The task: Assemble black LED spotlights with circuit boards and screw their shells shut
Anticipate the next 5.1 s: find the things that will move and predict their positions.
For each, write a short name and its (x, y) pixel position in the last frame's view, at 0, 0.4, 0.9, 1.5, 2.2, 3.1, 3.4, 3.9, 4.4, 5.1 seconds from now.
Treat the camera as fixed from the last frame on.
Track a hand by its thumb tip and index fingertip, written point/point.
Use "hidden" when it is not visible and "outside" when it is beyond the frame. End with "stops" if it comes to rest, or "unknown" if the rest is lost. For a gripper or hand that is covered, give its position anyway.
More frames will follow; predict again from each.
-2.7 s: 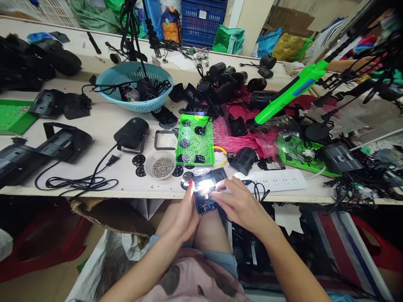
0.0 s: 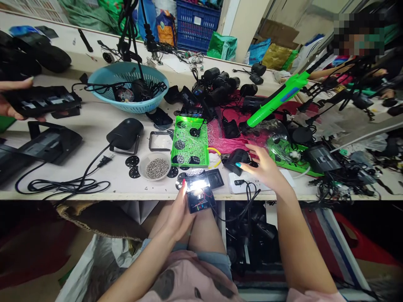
black spotlight body with LED board: (200, 194) (198, 193) (193, 191) (199, 193) (201, 195) (203, 183) (199, 185) (198, 183) (197, 183) (197, 179)
black curved spotlight cover: (237, 161) (232, 159) (205, 189) (229, 188) (204, 195) (206, 180) (201, 182) (200, 180) (197, 179) (199, 176)
black hollow half shell: (231, 128) (231, 128) (231, 128) (231, 128) (231, 128) (231, 128) (231, 128) (231, 128) (199, 110) (218, 133)
left hand: (187, 181)/(202, 180) (186, 181)/(201, 181) (187, 179)/(202, 175) (185, 179)/(200, 175) (195, 185)/(196, 174) (208, 175)/(200, 167) (204, 176)/(198, 169) (204, 176)/(199, 168) (198, 176)/(198, 169) (199, 174)/(197, 170)
right hand: (239, 167)/(243, 150) (233, 168)/(235, 147) (220, 210)/(207, 168) (237, 212)/(236, 160) (222, 215)/(203, 173) (211, 211)/(202, 162) (224, 150)/(218, 142) (216, 138)/(217, 135) (207, 126)/(199, 128) (210, 147)/(213, 146)

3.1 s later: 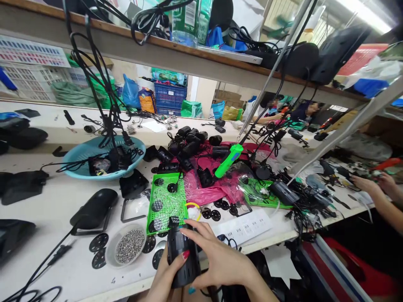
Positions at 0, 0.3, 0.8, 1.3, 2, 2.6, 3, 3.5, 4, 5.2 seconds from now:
black spotlight body with LED board: (183, 258) (180, 258) (179, 257) (178, 256) (178, 249) (178, 254) (179, 252) (180, 250) hidden (181, 253)
black curved spotlight cover: (184, 256) (181, 256) (179, 255) (177, 254) (179, 247) (178, 251) (179, 250) (181, 248) hidden (182, 250)
black hollow half shell: (205, 177) (205, 177) (205, 177) (175, 171) (197, 185) stops
left hand: (186, 246)/(181, 233) (183, 247)/(179, 235) (183, 247)/(179, 234) (177, 249)/(179, 234) (180, 243)/(179, 235) (178, 248)/(181, 237) stops
right hand: (193, 301)/(180, 230) (200, 211)/(194, 202) (195, 191)/(195, 188) (183, 187)/(176, 189) (190, 203)/(193, 200) (196, 201)/(194, 207) (197, 201)/(193, 206) (199, 200)/(194, 206) (199, 211)/(191, 202) (225, 181)/(222, 170)

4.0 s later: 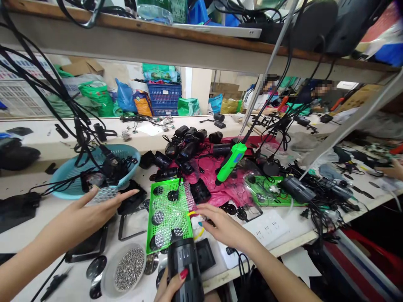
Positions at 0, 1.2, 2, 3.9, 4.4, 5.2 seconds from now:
black spotlight body with LED board: hidden (188, 272) (187, 268) (199, 278) (192, 291) (179, 274)
black curved spotlight cover: hidden (189, 271) (188, 267) (200, 277) (193, 288) (179, 271)
clear plastic bag: (243, 182) (243, 182) (251, 166) (248, 189) stops
right hand: (203, 223)/(194, 214) (230, 183)/(225, 171) (265, 168)/(259, 155) outside/(193, 246) outside/(187, 255) outside/(178, 243)

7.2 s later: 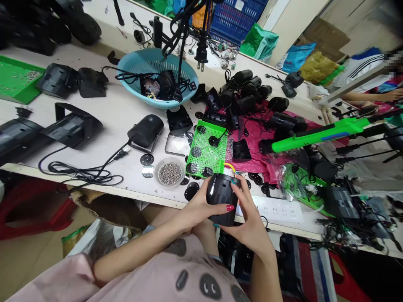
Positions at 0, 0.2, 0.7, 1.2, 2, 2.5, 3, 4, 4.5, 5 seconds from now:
black spotlight body with LED board: (222, 200) (222, 200) (221, 199) (224, 196) (228, 212) (212, 192) (204, 203) (210, 203) (208, 208) (203, 217)
black curved spotlight cover: (222, 199) (223, 199) (222, 199) (224, 199) (227, 214) (213, 191) (205, 203) (210, 202) (208, 207) (203, 216)
left hand: (233, 206)/(224, 180) (232, 205)/(223, 179) (235, 207)/(225, 180) (233, 215)/(221, 179) (238, 226)/(232, 197) (215, 189)/(211, 186) (211, 203)/(207, 196) (215, 204)/(210, 188) (211, 210)/(208, 193) (210, 218)/(207, 196)
right hand: (221, 220)/(231, 185) (220, 219)/(230, 184) (221, 218)/(226, 185) (235, 218)/(245, 178) (228, 200)/(231, 184) (228, 225)/(223, 229) (308, 195)/(308, 179) (256, 190)/(253, 190) (260, 188)/(255, 187) (172, 176)/(163, 180)

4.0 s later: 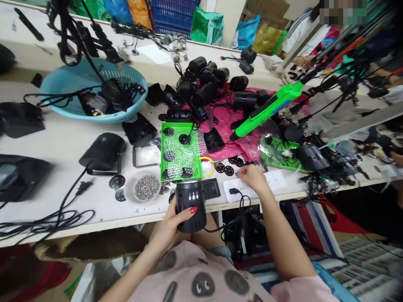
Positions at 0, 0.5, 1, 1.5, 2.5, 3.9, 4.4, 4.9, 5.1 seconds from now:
black spotlight body with LED board: (190, 206) (190, 212) (188, 222) (185, 219) (185, 220) (183, 201) (185, 201) (181, 195) (180, 195)
black curved spotlight cover: (191, 205) (190, 211) (188, 221) (185, 217) (186, 219) (183, 199) (186, 200) (181, 193) (181, 194)
pinch of small silver screws: hidden hidden hidden (142, 188) (142, 188) (193, 181) (199, 182) (207, 186) (206, 187)
left hand: (193, 207)/(189, 190) (191, 213)/(188, 195) (193, 222)/(189, 199) (188, 219)/(189, 200) (189, 220)/(190, 200) (186, 199)/(182, 186) (187, 200)/(185, 186) (182, 193)/(183, 184) (181, 193)/(182, 185)
right hand: (238, 174)/(237, 174) (240, 172)/(236, 171) (147, 192)/(137, 201) (151, 185)/(136, 188) (142, 193)/(140, 185) (194, 182)/(197, 178) (198, 182)/(201, 179) (208, 186)/(209, 184) (206, 187)/(208, 183)

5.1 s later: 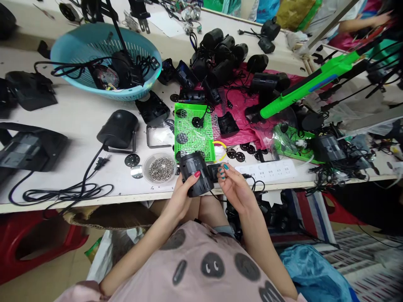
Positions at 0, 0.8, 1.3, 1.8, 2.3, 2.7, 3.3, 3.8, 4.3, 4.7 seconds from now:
black spotlight body with LED board: (196, 174) (195, 174) (194, 174) (197, 174) (200, 176) (205, 183) (208, 187) (209, 187) (203, 183) (204, 185)
black curved spotlight cover: (196, 174) (196, 173) (194, 173) (197, 174) (200, 175) (206, 182) (209, 186) (209, 186) (204, 182) (205, 184)
pinch of small silver screws: (222, 169) (214, 174) (211, 177) (226, 176) (219, 183) (231, 173) (209, 172) (207, 174) (226, 161) (211, 162)
left hand: (198, 172)/(197, 166) (199, 171)/(197, 167) (198, 171)/(196, 169) (199, 171)/(199, 168) (204, 175)/(203, 171) (213, 182)/(206, 168) (217, 188)/(206, 174) (218, 188)/(206, 173) (211, 183)/(201, 169) (211, 186)/(201, 172)
right hand: (223, 168)/(223, 165) (212, 176)/(215, 181) (213, 178)/(212, 183) (225, 179)/(222, 173) (221, 192)/(215, 178) (234, 174)/(228, 171) (208, 172)/(208, 174) (208, 175)/(211, 169) (231, 169)/(230, 158) (212, 165)/(211, 157)

